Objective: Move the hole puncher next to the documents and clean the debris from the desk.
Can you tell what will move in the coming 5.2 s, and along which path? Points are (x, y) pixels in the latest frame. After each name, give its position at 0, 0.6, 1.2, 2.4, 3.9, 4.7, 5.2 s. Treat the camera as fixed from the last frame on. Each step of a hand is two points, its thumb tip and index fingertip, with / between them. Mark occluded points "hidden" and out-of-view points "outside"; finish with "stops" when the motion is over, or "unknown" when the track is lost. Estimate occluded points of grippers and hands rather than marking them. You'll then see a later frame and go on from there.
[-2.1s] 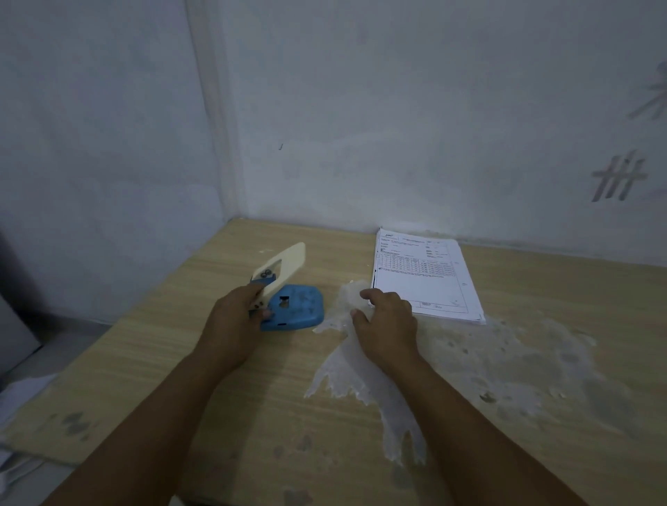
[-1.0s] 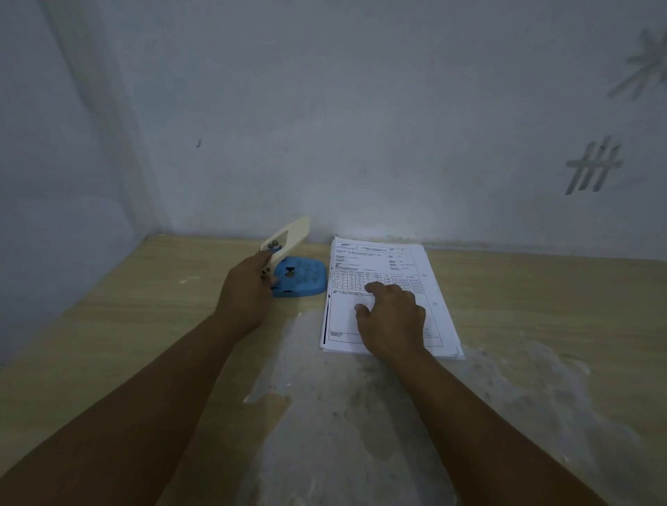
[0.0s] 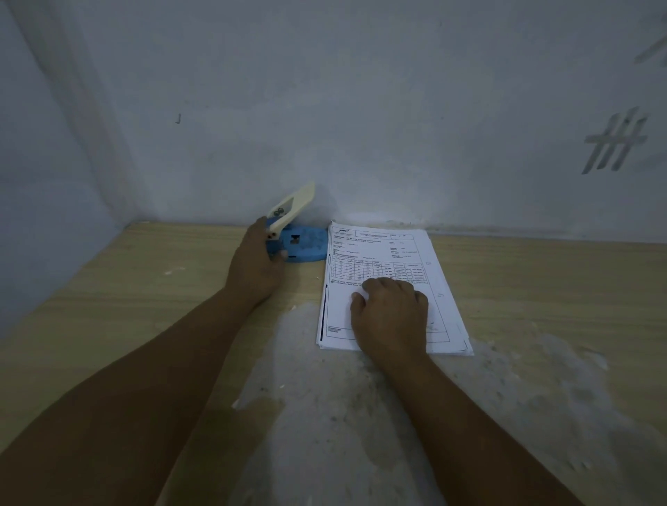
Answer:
small white paper punch scraps: hidden hidden (134, 382) hidden (60, 420) (55, 437) (51, 427)
left hand: (283, 251)/(272, 218) (185, 300)/(189, 291) (68, 394)/(67, 385) outside/(67, 369) outside/(70, 337) outside/(74, 350) outside/(58, 346)
right hand: (356, 290)/(366, 286) (303, 321)/(307, 309) (168, 413)/(175, 400) (0, 449)/(25, 450) (153, 350)/(162, 355) (38, 419)/(23, 406) (118, 365)/(103, 356)

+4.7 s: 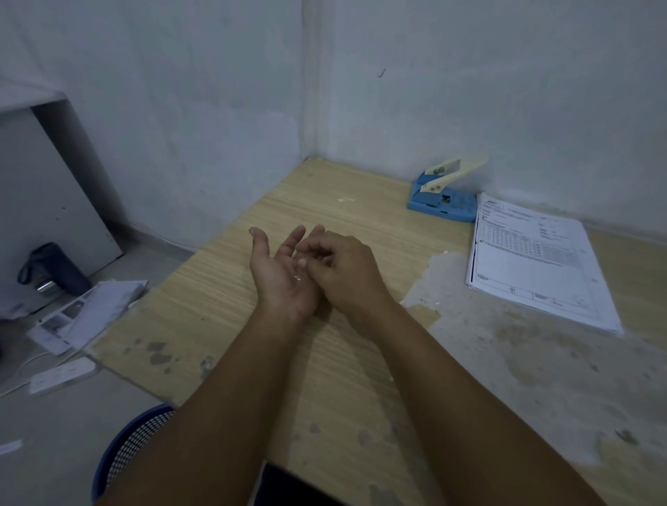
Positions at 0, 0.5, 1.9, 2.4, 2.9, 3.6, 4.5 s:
left hand: (261, 223)/(312, 228) (247, 223)/(298, 223) (245, 224)/(305, 221) (241, 226)/(300, 220) (244, 223)/(302, 219) (249, 223)/(308, 223) (243, 227)/(307, 227)
right hand: (300, 261)/(294, 249) (335, 247)/(325, 238) (292, 245)/(297, 252) (355, 242)/(343, 236) (342, 245)/(335, 247) (337, 240)/(335, 248) (303, 248)/(297, 244)

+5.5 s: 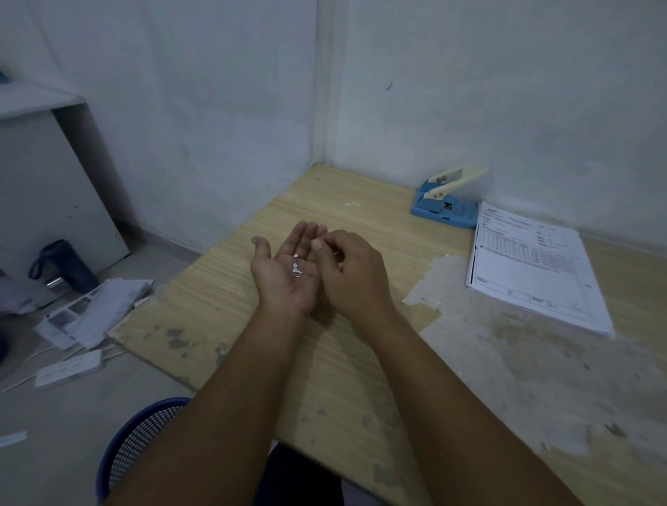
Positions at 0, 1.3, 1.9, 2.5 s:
small white paper punch scraps: (297, 269) (103, 492) (115, 457) (115, 457)
left hand: (262, 230)/(313, 225) (113, 463)/(109, 465) (102, 465)/(148, 456) (121, 464)/(146, 451)
right hand: (317, 241)/(314, 246) (155, 435)/(138, 450) (169, 432)/(172, 448) (171, 425)/(164, 442)

